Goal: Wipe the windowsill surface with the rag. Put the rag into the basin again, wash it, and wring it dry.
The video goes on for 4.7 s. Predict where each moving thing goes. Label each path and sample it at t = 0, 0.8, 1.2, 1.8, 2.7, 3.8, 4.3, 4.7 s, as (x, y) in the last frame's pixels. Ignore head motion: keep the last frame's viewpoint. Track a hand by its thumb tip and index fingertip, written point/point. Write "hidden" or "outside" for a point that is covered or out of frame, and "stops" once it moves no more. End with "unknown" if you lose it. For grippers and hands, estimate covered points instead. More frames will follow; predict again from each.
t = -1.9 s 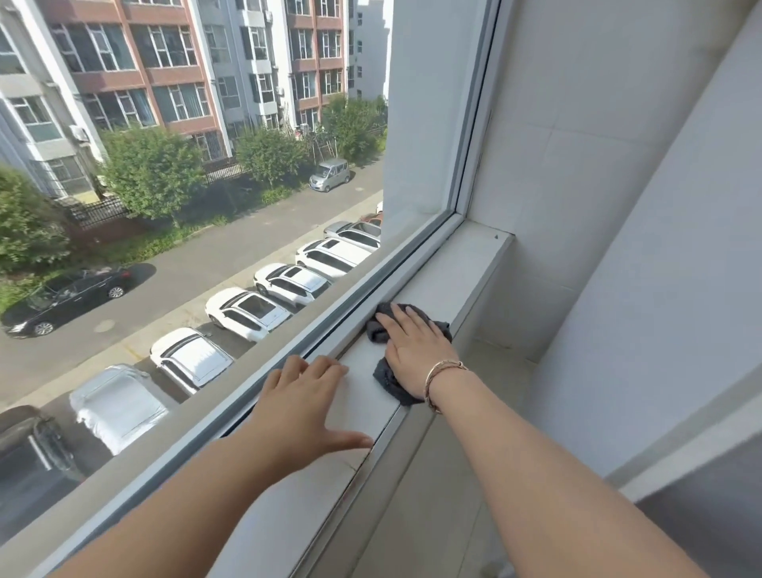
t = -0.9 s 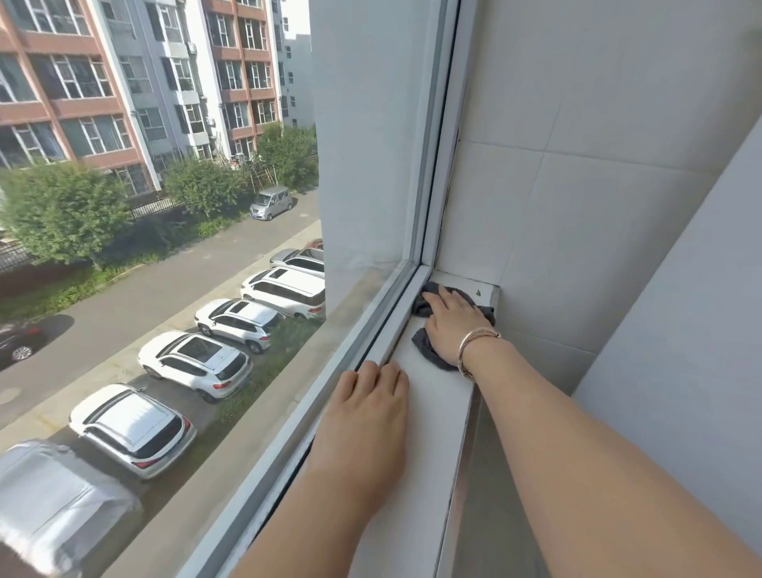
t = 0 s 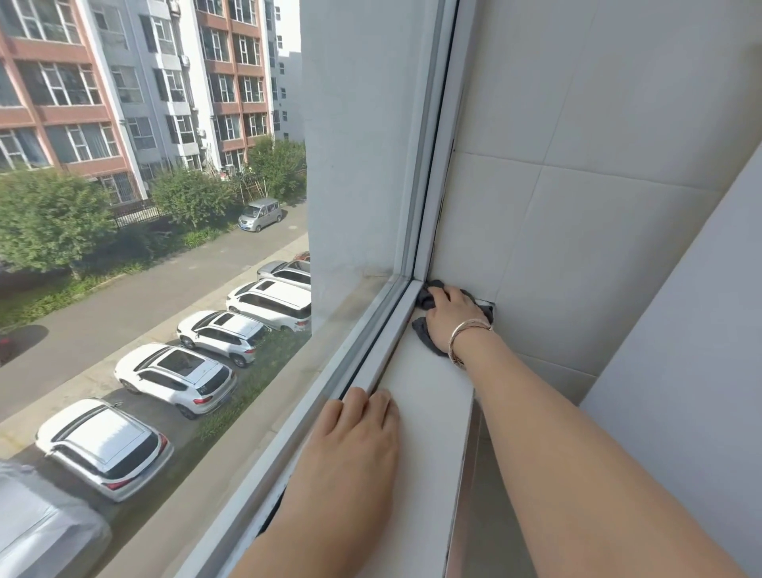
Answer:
dark grey rag: (435, 312) (470, 369) (447, 463) hidden hidden hidden hidden hidden
left hand: (358, 425)/(374, 432) (378, 436)/(403, 394) (347, 534)/(387, 454) unknown
right hand: (434, 308)/(433, 288) (485, 353)/(477, 326) (470, 442)/(461, 398) unknown

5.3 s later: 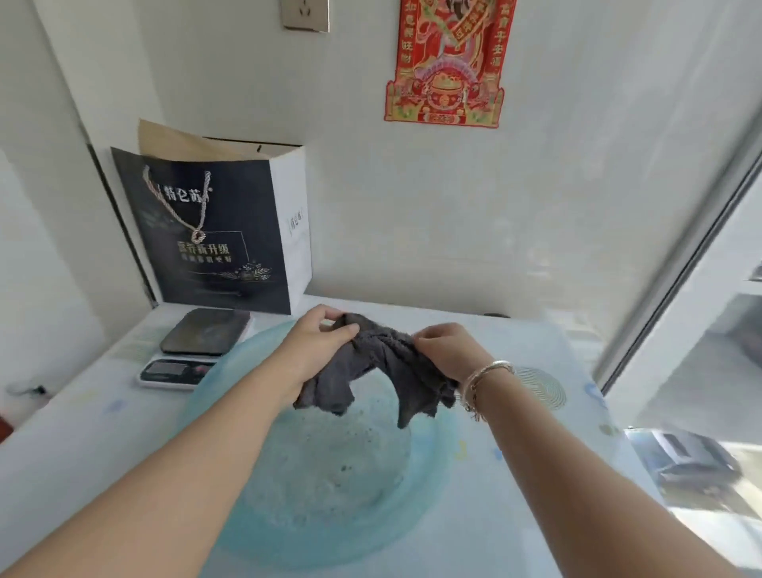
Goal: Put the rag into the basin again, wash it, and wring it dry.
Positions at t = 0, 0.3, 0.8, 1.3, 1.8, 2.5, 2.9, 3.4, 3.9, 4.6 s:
dark grey rag: (375, 364) (341, 424) (292, 424) (323, 429) (288, 414) (315, 432) (297, 391) (338, 432) (342, 427) (326, 390)
left hand: (360, 326)/(353, 321) (295, 418)/(311, 404) (276, 391)/(311, 408) (296, 406)/(292, 420) (305, 390)/(317, 399) (300, 412)/(314, 425) (305, 377)/(315, 378) (303, 410)/(318, 390) (333, 449)/(350, 422) (305, 374)/(337, 349)
right hand: (413, 346)/(405, 353) (379, 384)/(391, 378) (286, 374)/(304, 398) (347, 395)/(371, 387) (279, 363)/(290, 392) (351, 406)/(362, 421) (284, 363)/(293, 391) (367, 405)/(385, 419) (337, 391)/(344, 402) (322, 375)/(307, 376)

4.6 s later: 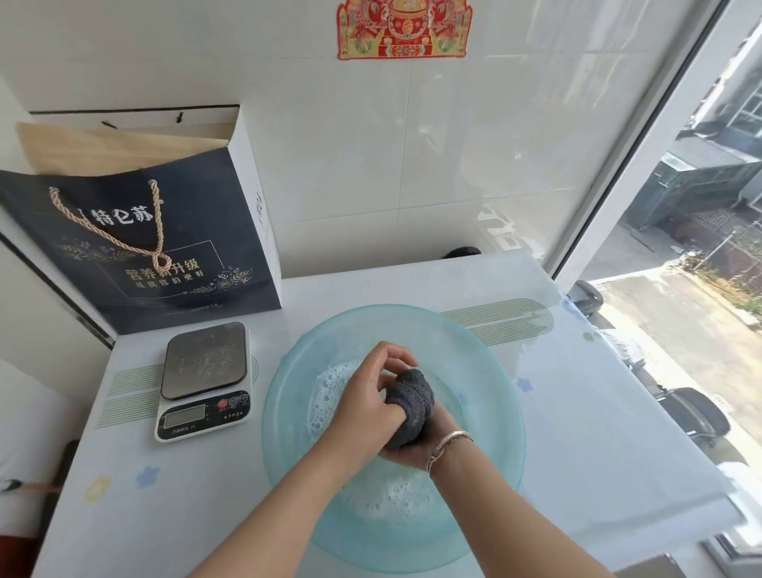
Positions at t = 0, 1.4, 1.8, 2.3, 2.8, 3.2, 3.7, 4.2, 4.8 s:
dark grey rag: (410, 405) (388, 385) (406, 432) (384, 420) (379, 397) (386, 381) (379, 401) (381, 393) (397, 355)
left hand: (397, 404)/(417, 369) (387, 395)/(386, 352) (368, 419)/(418, 385) (376, 403)/(370, 406) (386, 431)/(367, 421) (360, 397)/(403, 347) (369, 398)/(365, 404) (388, 419)/(374, 415) (384, 362)/(382, 335)
right hand: (384, 384)/(373, 392) (389, 416)/(404, 401) (365, 445)/(386, 434) (384, 414)/(391, 424) (376, 400)/(387, 396) (371, 410)/(387, 402) (392, 386)/(390, 392) (385, 393)/(392, 387) (397, 369)/(399, 334)

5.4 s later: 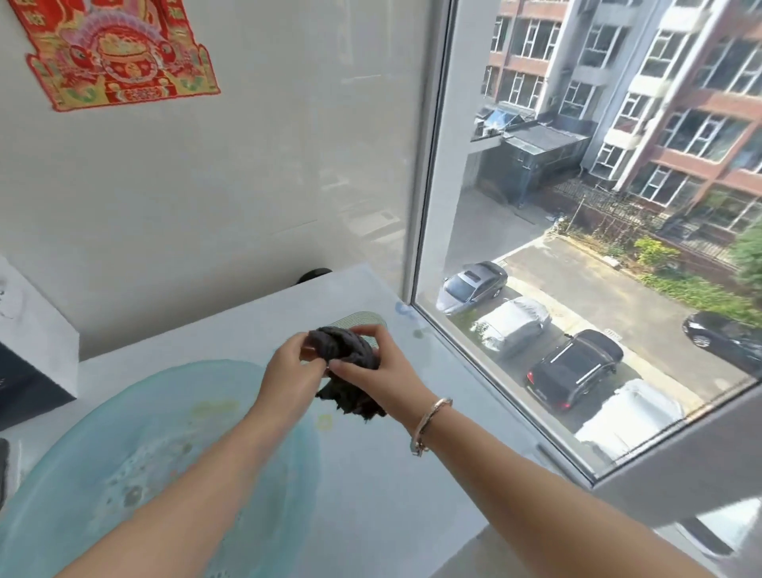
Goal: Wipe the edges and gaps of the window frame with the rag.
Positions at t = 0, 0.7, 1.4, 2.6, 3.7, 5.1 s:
dark grey rag: (349, 369) (517, 314) (435, 275) (406, 325) (427, 332) (417, 318)
left hand: (319, 363)/(334, 343) (474, 304)/(481, 297) (408, 270)/(413, 263) (406, 341)/(397, 333) (418, 353)/(410, 340) (409, 345)/(404, 335)
right hand: (330, 364)/(345, 335) (517, 310)/(512, 290) (441, 273)/(425, 267) (406, 316)/(401, 315) (433, 349)/(426, 330) (420, 334)/(417, 316)

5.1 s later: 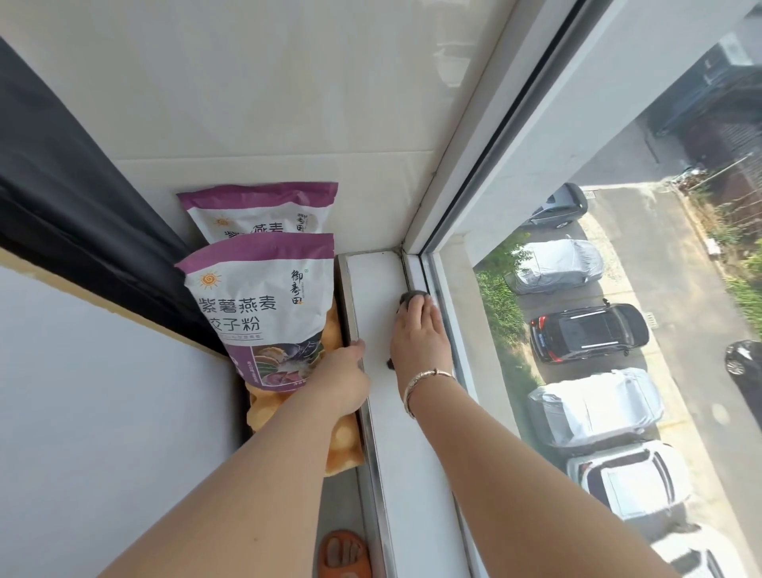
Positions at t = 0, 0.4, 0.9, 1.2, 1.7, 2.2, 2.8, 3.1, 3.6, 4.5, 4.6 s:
dark grey rag: (411, 303) (434, 416) (413, 305) (389, 308) (470, 204) outside hidden hidden hidden hidden hidden
left hand: (348, 373)/(360, 330) (360, 394)/(365, 352) (362, 356)/(362, 315) (359, 337)/(356, 298) (375, 300)/(367, 256) (444, 63)/(455, 11) unknown
right hand: (398, 343)/(413, 298) (438, 509)/(450, 437) (402, 333)/(404, 293) (393, 278)/(397, 258) (431, 222)/(426, 211) outside unknown

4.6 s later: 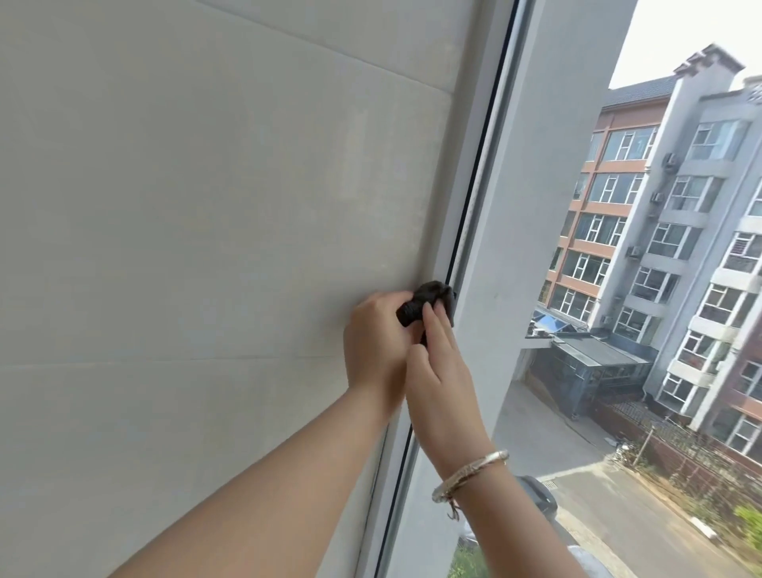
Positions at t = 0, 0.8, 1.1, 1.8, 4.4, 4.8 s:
dark grey rag: (425, 304) (422, 225) (409, 291) (429, 199) outside outside
left hand: (423, 312)/(412, 333) (420, 241)/(412, 209) (396, 300)/(403, 269) (418, 199)/(425, 187) outside outside
right hand: (419, 342)/(426, 290) (438, 212)/(408, 225) (415, 284)/(392, 262) (450, 195)/(427, 163) unknown

